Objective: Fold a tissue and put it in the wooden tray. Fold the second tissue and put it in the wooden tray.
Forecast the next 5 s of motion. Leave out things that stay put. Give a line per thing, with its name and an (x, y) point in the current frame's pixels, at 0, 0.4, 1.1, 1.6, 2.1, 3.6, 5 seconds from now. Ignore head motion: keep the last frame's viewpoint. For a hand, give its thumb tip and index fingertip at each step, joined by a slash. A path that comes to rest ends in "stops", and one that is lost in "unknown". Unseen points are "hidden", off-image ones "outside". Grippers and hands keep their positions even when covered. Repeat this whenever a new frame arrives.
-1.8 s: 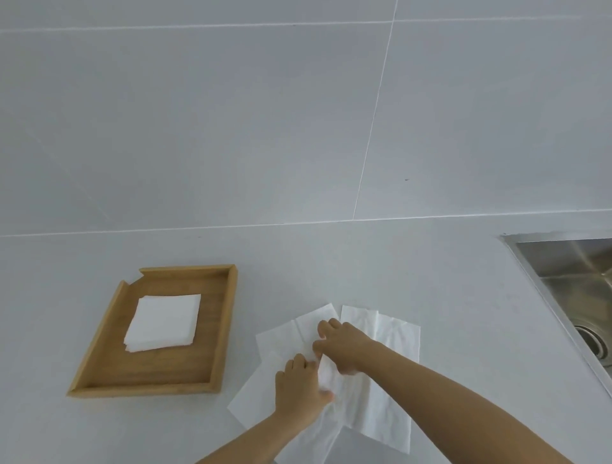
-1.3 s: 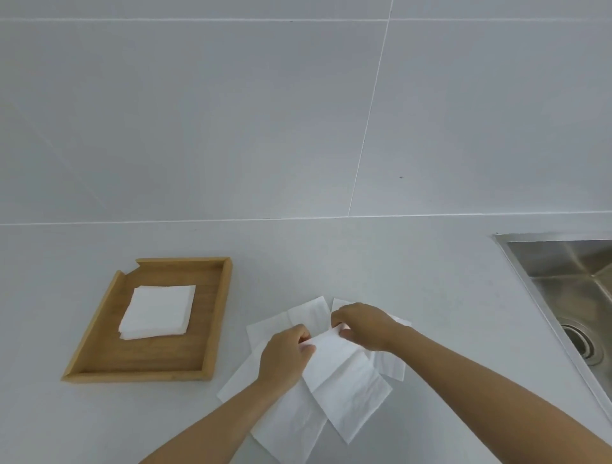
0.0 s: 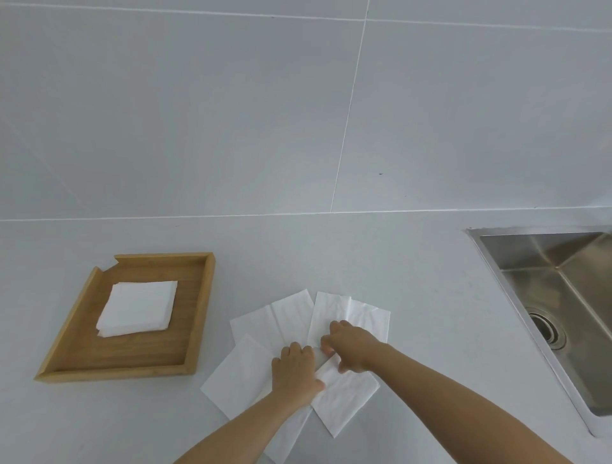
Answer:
white tissue: (342, 394) (329, 381) (150, 300) (145, 309) (145, 307) (134, 311) (134, 311)
white tissue: (351, 321) (351, 321) (351, 321) (351, 321) (351, 321) (361, 327) (331, 303)
left hand: (320, 375)/(308, 355) (314, 371)/(306, 369) (127, 290)/(125, 283) (111, 306)/(122, 282) (141, 291)/(130, 272) (325, 307)/(326, 316) (314, 292)/(317, 290)
right hand: (340, 362)/(329, 347) (330, 358)/(333, 357) (179, 286)/(169, 283) (163, 305)/(166, 281) (174, 296)/(175, 264) (350, 304)/(364, 284) (349, 294)/(353, 291)

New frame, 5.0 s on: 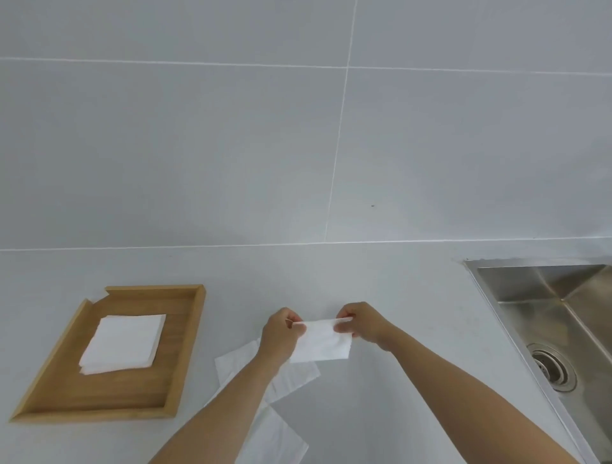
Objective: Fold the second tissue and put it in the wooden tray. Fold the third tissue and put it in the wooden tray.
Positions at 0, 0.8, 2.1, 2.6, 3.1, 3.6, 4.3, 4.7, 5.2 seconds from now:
white tissue: (319, 341) (135, 333) (123, 343) stops
white tissue: (251, 368) (251, 368) (251, 368) (276, 368) (269, 354) (261, 343) (261, 354) (257, 362) (235, 323)
left hand: (302, 330)/(303, 328) (117, 322)/(128, 307) (243, 326)/(255, 308) (282, 329)/(306, 330) (275, 310)/(278, 310) (254, 311)/(255, 311) (245, 326)/(253, 313) (245, 332)/(249, 332) (216, 315)/(210, 314)
right hand: (338, 331)/(342, 328) (166, 319)/(157, 315) (274, 348)/(285, 318) (297, 369)/(312, 355) (313, 332)/(309, 327) (297, 317)/(293, 317) (284, 338)/(288, 324) (278, 344)/(282, 340) (257, 320)/(260, 316)

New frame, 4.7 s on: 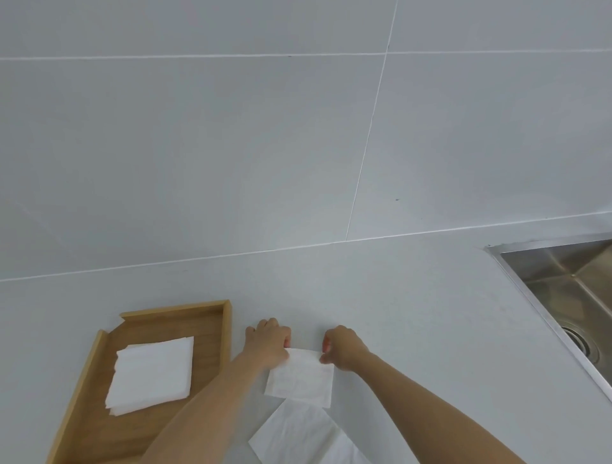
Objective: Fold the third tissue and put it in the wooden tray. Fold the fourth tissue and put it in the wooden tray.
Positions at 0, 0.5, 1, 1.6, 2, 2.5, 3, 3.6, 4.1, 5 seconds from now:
white tissue: (302, 377) (280, 348) (164, 371) (133, 377) (142, 376) (145, 380) (144, 389) stops
white tissue: (306, 440) (306, 440) (306, 440) (306, 440) (306, 440) (306, 440) (315, 448) (308, 452) outside (294, 460)
left hand: (284, 346)/(287, 345) (258, 335)/(254, 335) (144, 341)/(137, 334) (114, 384)/(127, 346) (109, 380)/(125, 347) (155, 376)/(154, 343) (278, 420)/(261, 393) (265, 401)/(262, 404) outside (265, 437)/(259, 434)
right hand: (321, 356)/(323, 350) (304, 335)/(310, 332) (207, 326)/(205, 320) (168, 367)/(167, 353) (167, 392)/(170, 359) (217, 369)/(214, 323) (297, 401)/(277, 367) (305, 380)/(299, 376) outside/(329, 445) (314, 424)/(314, 416)

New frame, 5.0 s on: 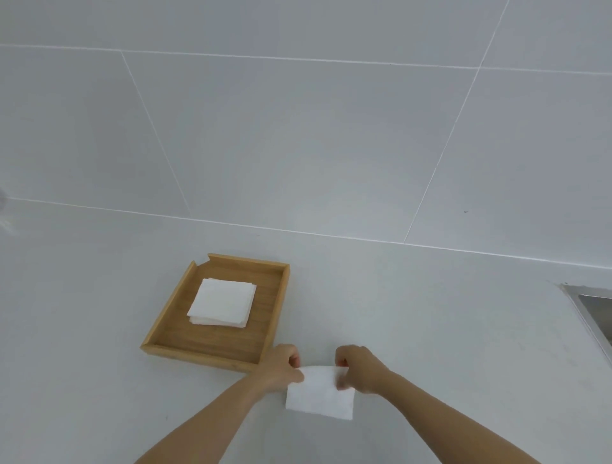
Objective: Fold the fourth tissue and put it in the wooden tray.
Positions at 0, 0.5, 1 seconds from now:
white tissue: (320, 391) (238, 293) (216, 291)
left hand: (298, 373)/(295, 366) (223, 288)/(213, 279) (203, 285)/(210, 278)
right hand: (341, 380)/(343, 369) (273, 290)/(273, 275) (245, 296)/(243, 281)

